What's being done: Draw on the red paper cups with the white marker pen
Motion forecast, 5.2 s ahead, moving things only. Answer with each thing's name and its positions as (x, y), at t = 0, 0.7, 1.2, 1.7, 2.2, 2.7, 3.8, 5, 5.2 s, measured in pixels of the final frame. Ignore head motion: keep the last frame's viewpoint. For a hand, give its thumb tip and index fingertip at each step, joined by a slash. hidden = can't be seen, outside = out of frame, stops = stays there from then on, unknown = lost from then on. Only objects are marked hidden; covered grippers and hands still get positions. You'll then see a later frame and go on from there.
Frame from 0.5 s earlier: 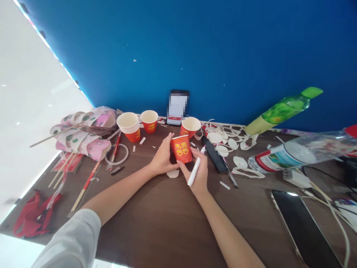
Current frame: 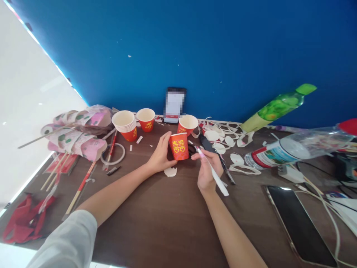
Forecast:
white marker pen: (213, 172) (208, 173) (208, 173) (212, 173) (200, 178) (200, 177) (203, 175) stops
right hand: (204, 156)/(201, 151) (184, 160)/(190, 164) (184, 160)/(189, 164) (189, 160)/(193, 164) (180, 163)/(181, 164) (180, 162)/(180, 163) (183, 159)/(184, 160) stops

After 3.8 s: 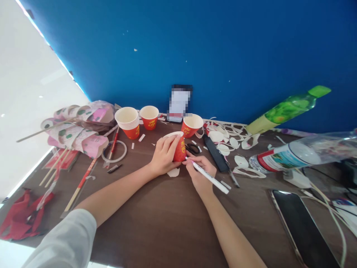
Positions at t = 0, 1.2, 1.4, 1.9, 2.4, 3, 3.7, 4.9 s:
white marker pen: (208, 176) (209, 176) (208, 176) (209, 176) (206, 177) (207, 176) (217, 172) (216, 171)
right hand: (186, 159)/(188, 160) (189, 158)/(190, 157) (189, 158)/(189, 158) (189, 158)/(190, 158) (187, 160)/(187, 159) (188, 159)/(189, 158) (196, 157)/(197, 159) (195, 158)/(195, 160)

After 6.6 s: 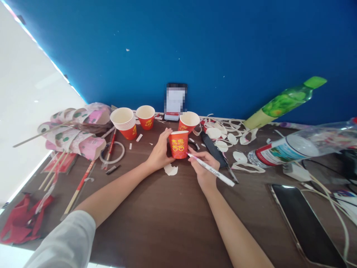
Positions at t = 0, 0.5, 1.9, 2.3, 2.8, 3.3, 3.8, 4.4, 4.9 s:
white marker pen: (211, 170) (211, 169) (209, 170) (207, 172) (206, 172) (206, 171) (208, 171) (203, 175) (202, 174)
right hand: (190, 157)/(190, 158) (189, 157)/(190, 158) (188, 156)/(189, 154) (187, 157)/(188, 156) (186, 157)/(186, 154) (185, 157)/(185, 155) (187, 157)/(187, 155) (184, 159)/(184, 156) (183, 159)/(183, 156)

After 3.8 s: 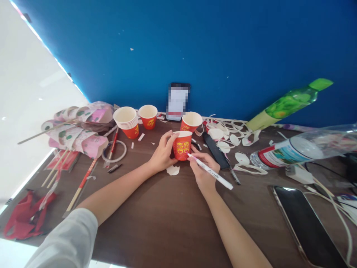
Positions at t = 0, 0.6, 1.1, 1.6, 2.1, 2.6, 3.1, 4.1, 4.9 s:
white marker pen: (210, 171) (205, 176) (204, 175) (208, 174) (210, 172) (209, 172) (209, 172) (212, 170) (216, 169)

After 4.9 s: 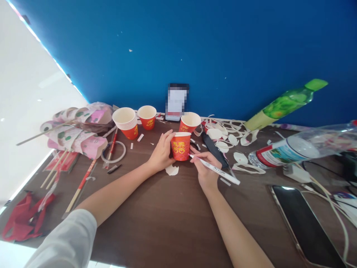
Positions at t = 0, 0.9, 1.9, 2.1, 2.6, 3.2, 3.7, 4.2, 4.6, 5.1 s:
right hand: (194, 156)/(195, 159) (191, 156)/(191, 157) (189, 158)/(190, 160) (191, 157)/(192, 159) (193, 155)/(193, 156) (188, 156)/(189, 157) (187, 157)/(187, 157) (190, 155)/(190, 155) stops

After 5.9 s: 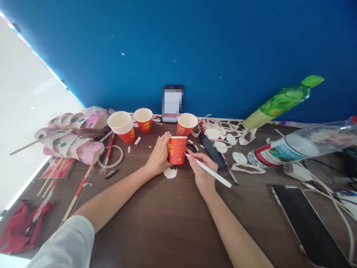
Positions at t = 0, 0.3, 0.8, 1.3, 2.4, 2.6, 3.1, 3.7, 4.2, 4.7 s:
left hand: (180, 160)/(171, 133) (180, 160)/(171, 133) (180, 159)/(171, 134) (180, 159)/(173, 136) (180, 158)/(173, 136) (179, 159)/(173, 136) (179, 159)/(173, 136) (177, 158)/(177, 139) stops

